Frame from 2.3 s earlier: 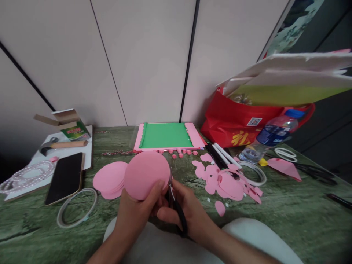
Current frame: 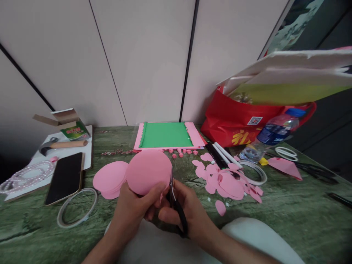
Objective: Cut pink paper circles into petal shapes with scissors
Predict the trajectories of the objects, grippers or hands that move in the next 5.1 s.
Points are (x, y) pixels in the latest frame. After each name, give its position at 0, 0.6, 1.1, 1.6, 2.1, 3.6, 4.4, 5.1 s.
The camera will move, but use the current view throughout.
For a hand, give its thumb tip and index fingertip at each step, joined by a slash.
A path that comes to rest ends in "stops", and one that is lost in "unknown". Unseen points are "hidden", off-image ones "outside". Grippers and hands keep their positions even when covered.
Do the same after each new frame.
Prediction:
pink paper circle: (149, 172) (149, 169) (151, 168) (154, 169) (154, 167) (156, 165) (156, 170) (156, 165)
left hand: (166, 183)/(158, 205) (164, 182)/(155, 206) (164, 183)/(157, 206) (166, 185)/(157, 208) (163, 183)/(156, 204) (161, 180)/(155, 197) (165, 187)/(157, 204) (161, 180)/(154, 198)
right hand: (161, 217)/(166, 201) (160, 214)/(166, 203) (162, 216)/(167, 202) (164, 211)/(166, 198) (162, 207)/(168, 201) (163, 204)/(169, 200) (161, 211)/(166, 194) (161, 206)/(168, 198)

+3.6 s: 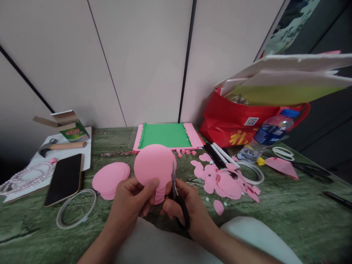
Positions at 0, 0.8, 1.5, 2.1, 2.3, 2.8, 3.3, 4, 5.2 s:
pink paper circle: (155, 166) (154, 170) (154, 166) (154, 172) (154, 170) (151, 170) (154, 171) (152, 173) (151, 172)
black-handled scissors: (177, 195) (176, 196) (177, 196) (176, 197) (176, 196) (173, 199) (175, 198) (175, 199) (173, 201)
left hand: (159, 180)/(154, 196) (163, 186)/(155, 204) (159, 180)/(153, 197) (161, 185)/(151, 204) (161, 184)/(151, 201) (160, 182)/(152, 204) (160, 184)/(149, 202) (160, 185)/(149, 205) (157, 184)/(148, 201)
right hand: (161, 203)/(168, 199) (159, 209)/(165, 194) (159, 205)/(166, 198) (158, 211)/(164, 185) (157, 211)/(166, 191) (155, 211)/(164, 195) (156, 210)/(166, 193) (154, 215)/(167, 193) (153, 219)/(165, 196)

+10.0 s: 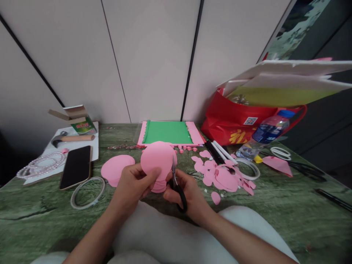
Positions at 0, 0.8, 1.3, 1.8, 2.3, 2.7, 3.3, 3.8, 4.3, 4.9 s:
left hand: (162, 169)/(154, 182) (164, 172)/(157, 185) (163, 170)/(155, 184) (160, 168)/(151, 181) (163, 170)/(155, 183) (165, 171)/(158, 181) (162, 168)/(153, 181) (162, 170)/(154, 181) (164, 171)/(157, 180) (158, 166)/(155, 175)
right hand: (160, 197)/(169, 184) (161, 195)/(168, 176) (161, 194)/(170, 178) (161, 192)/(169, 180) (159, 197)/(168, 184) (160, 196)/(170, 180) (161, 193)/(170, 181) (159, 197)/(167, 184) (160, 198)/(170, 180) (161, 195)/(168, 184)

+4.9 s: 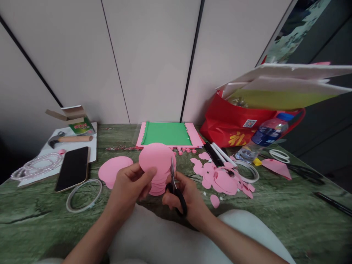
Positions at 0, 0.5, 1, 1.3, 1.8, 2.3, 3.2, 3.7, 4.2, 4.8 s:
black-handled scissors: (175, 188) (172, 195) (172, 193) stops
left hand: (157, 168)/(153, 178) (162, 173)/(157, 189) (162, 175)/(154, 189) (161, 173)/(154, 186) (161, 171)/(155, 183) (164, 177)/(157, 187) (162, 173)/(155, 184) (163, 177)/(157, 187) (163, 176)/(156, 185) (161, 174)/(153, 183)
right hand: (159, 199)/(167, 187) (156, 204)/(164, 190) (157, 205)/(164, 187) (156, 206)/(165, 190) (156, 205)/(166, 192) (157, 207)/(164, 188) (157, 206)/(165, 192) (155, 208)/(163, 188) (157, 206)/(164, 189) (158, 205)/(166, 190)

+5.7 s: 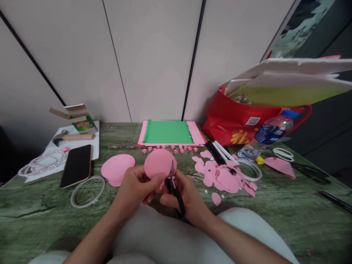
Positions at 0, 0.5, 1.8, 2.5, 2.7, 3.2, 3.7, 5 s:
left hand: (166, 174)/(161, 185) (164, 174)/(163, 181) (165, 174)/(159, 186) (162, 171)/(157, 181) (161, 170)/(155, 181) (158, 168)/(154, 177) (164, 173)/(158, 186) (162, 173)/(157, 182)
right hand: (160, 201)/(164, 182) (161, 200)/(166, 185) (160, 201)/(165, 181) (159, 201)/(168, 184) (159, 201)/(168, 185) (160, 201)/(168, 187) (157, 207)/(164, 190) (160, 203)/(168, 186)

